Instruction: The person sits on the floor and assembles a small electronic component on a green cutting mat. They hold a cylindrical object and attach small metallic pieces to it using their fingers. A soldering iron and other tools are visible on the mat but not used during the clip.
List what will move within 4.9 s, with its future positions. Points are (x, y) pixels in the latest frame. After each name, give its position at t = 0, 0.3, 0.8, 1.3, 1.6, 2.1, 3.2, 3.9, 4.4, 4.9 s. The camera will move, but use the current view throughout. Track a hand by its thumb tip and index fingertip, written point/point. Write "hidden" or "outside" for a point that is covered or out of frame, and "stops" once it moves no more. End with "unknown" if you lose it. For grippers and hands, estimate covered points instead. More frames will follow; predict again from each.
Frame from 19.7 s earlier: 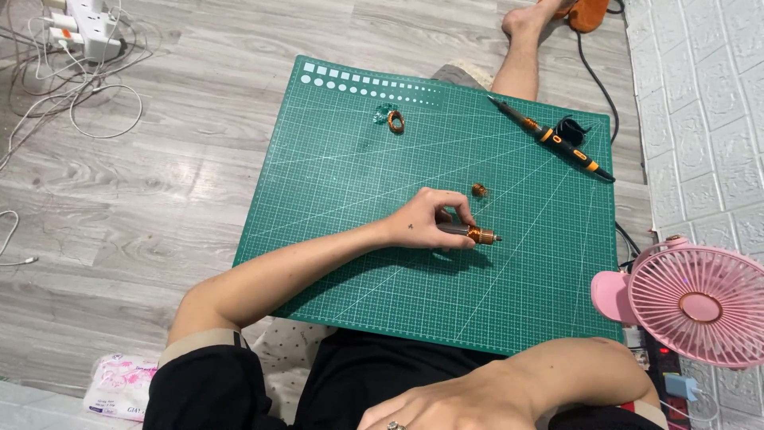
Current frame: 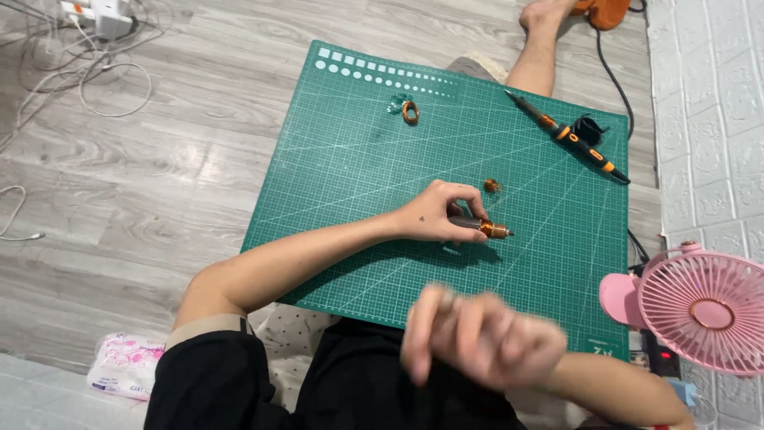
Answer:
dark cylindrical component with copper winding: (481, 226) (472, 221) (457, 214) (470, 219) (471, 219) (463, 199) (458, 184) (469, 224) (469, 230) (468, 222)
left hand: (479, 237)/(479, 222) (465, 229)/(468, 214) (468, 228)/(466, 216) (472, 231)/(470, 217) (472, 230)/(469, 216) (468, 206)/(465, 192) (463, 193)/(457, 176) (467, 237)/(473, 215) (465, 243)/(477, 201) (467, 237)/(472, 213)
right hand: (510, 330)/(468, 320) (538, 270)/(479, 203) (547, 274)/(487, 198) (417, 403)/(364, 380) (431, 398)/(390, 390) (484, 224)/(478, 180) (483, 209)/(491, 158) (488, 198)/(496, 163) (492, 198)/(493, 175) (489, 202)/(486, 187)

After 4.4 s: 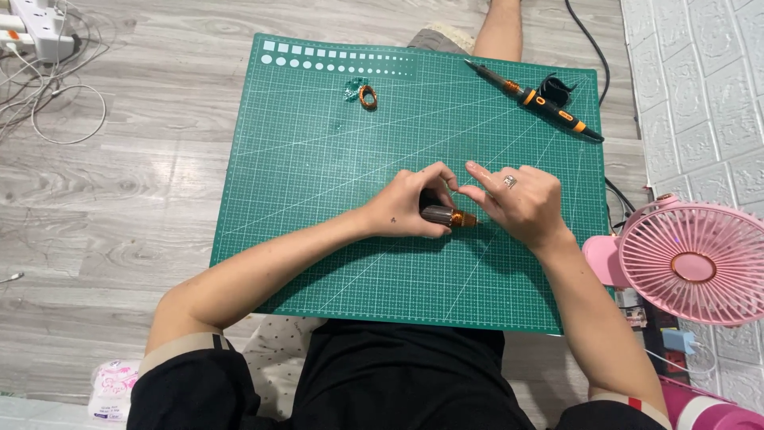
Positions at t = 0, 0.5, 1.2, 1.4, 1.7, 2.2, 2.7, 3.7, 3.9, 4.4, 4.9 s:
dark cylindrical component with copper winding: (450, 217) (449, 210) (441, 198) (437, 177) (427, 161) (452, 200) (452, 215) (445, 190) (431, 166) (440, 184) (452, 220)
left hand: (447, 231)/(455, 188) (449, 225)/(451, 200) (449, 210)/(447, 189) (444, 190)/(435, 170) (440, 174)/(425, 155) (455, 216)/(454, 192) (450, 230)/(453, 207) (447, 201)/(445, 183) (443, 180)/(432, 160) (449, 196)/(444, 172) (450, 234)/(456, 212)
right hand: (468, 183)/(466, 159) (466, 187)/(460, 173) (463, 188)/(460, 165) (462, 186)/(461, 158) (466, 189)/(465, 146) (467, 181)/(479, 129) (464, 187)/(467, 149) (457, 188)/(462, 163) (468, 176)/(464, 140) (468, 191)/(470, 134) (466, 188)/(463, 149)

